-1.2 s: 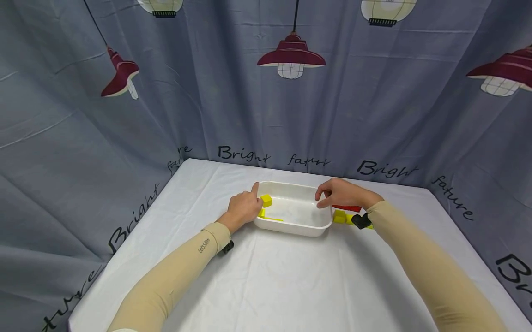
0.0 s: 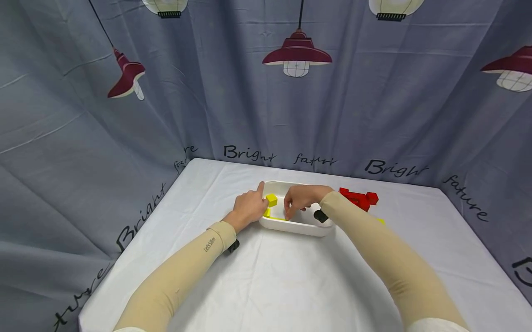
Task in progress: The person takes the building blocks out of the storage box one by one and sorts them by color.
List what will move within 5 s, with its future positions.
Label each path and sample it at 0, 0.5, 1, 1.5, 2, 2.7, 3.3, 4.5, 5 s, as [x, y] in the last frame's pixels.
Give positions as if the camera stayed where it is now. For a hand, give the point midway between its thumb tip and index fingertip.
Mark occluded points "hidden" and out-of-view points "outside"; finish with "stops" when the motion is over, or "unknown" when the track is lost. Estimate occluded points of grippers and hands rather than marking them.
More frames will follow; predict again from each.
short yellow rectangular block: [279, 219] [279, 219] [277, 217] [279, 217] [281, 216] [300, 207] [323, 206] [357, 225] [355, 232]
right hand: [294, 217] [294, 221] [293, 220] [294, 219] [295, 218] [316, 209] [338, 210] [371, 230] [368, 237]

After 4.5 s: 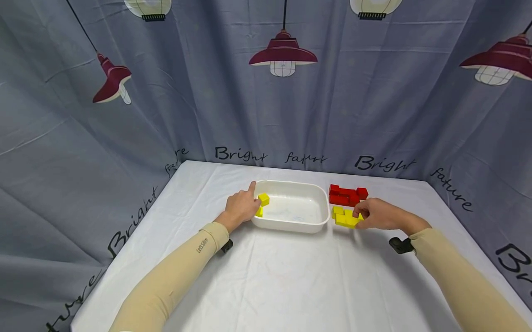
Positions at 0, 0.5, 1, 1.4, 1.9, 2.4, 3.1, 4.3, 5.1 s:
right hand: [360, 225] [358, 231] [356, 232] [356, 230] [355, 229] [348, 218] [319, 201] [288, 197] [275, 197]

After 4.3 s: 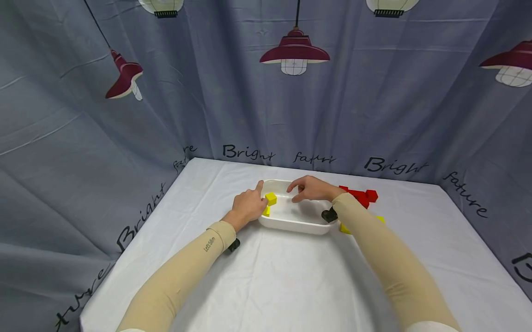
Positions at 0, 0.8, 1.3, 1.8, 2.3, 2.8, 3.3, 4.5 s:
yellow cube: [271, 198] [271, 198] [271, 198] [274, 198] [287, 196] [300, 193] [320, 197] [361, 217]
right hand: [296, 197] [282, 197] [280, 198] [283, 199] [295, 196] [310, 193] [329, 197] [372, 219]

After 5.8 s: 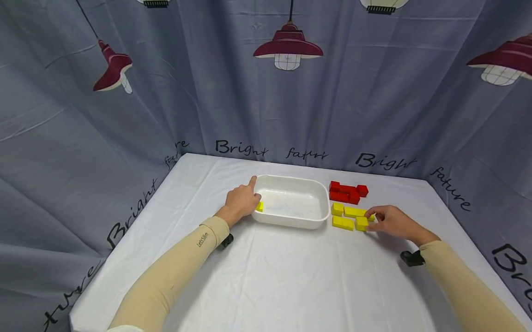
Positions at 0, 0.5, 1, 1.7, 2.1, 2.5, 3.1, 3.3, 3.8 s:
right hand: [370, 224] [370, 224] [361, 215] [326, 203] [312, 198] [302, 196] [288, 199] [283, 202] [274, 207]

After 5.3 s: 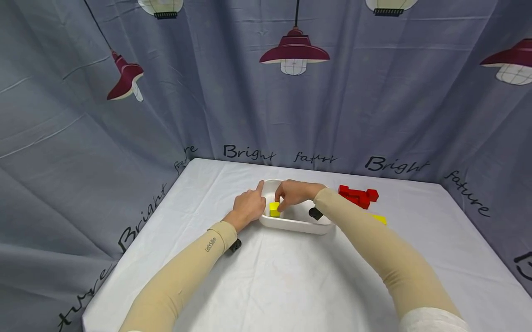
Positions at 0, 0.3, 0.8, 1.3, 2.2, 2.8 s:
yellow cube: [275, 209] [284, 206] [309, 202] [335, 205] [372, 214] [389, 221]
right hand: [284, 209] [293, 206] [317, 203] [344, 207] [381, 214] [397, 222]

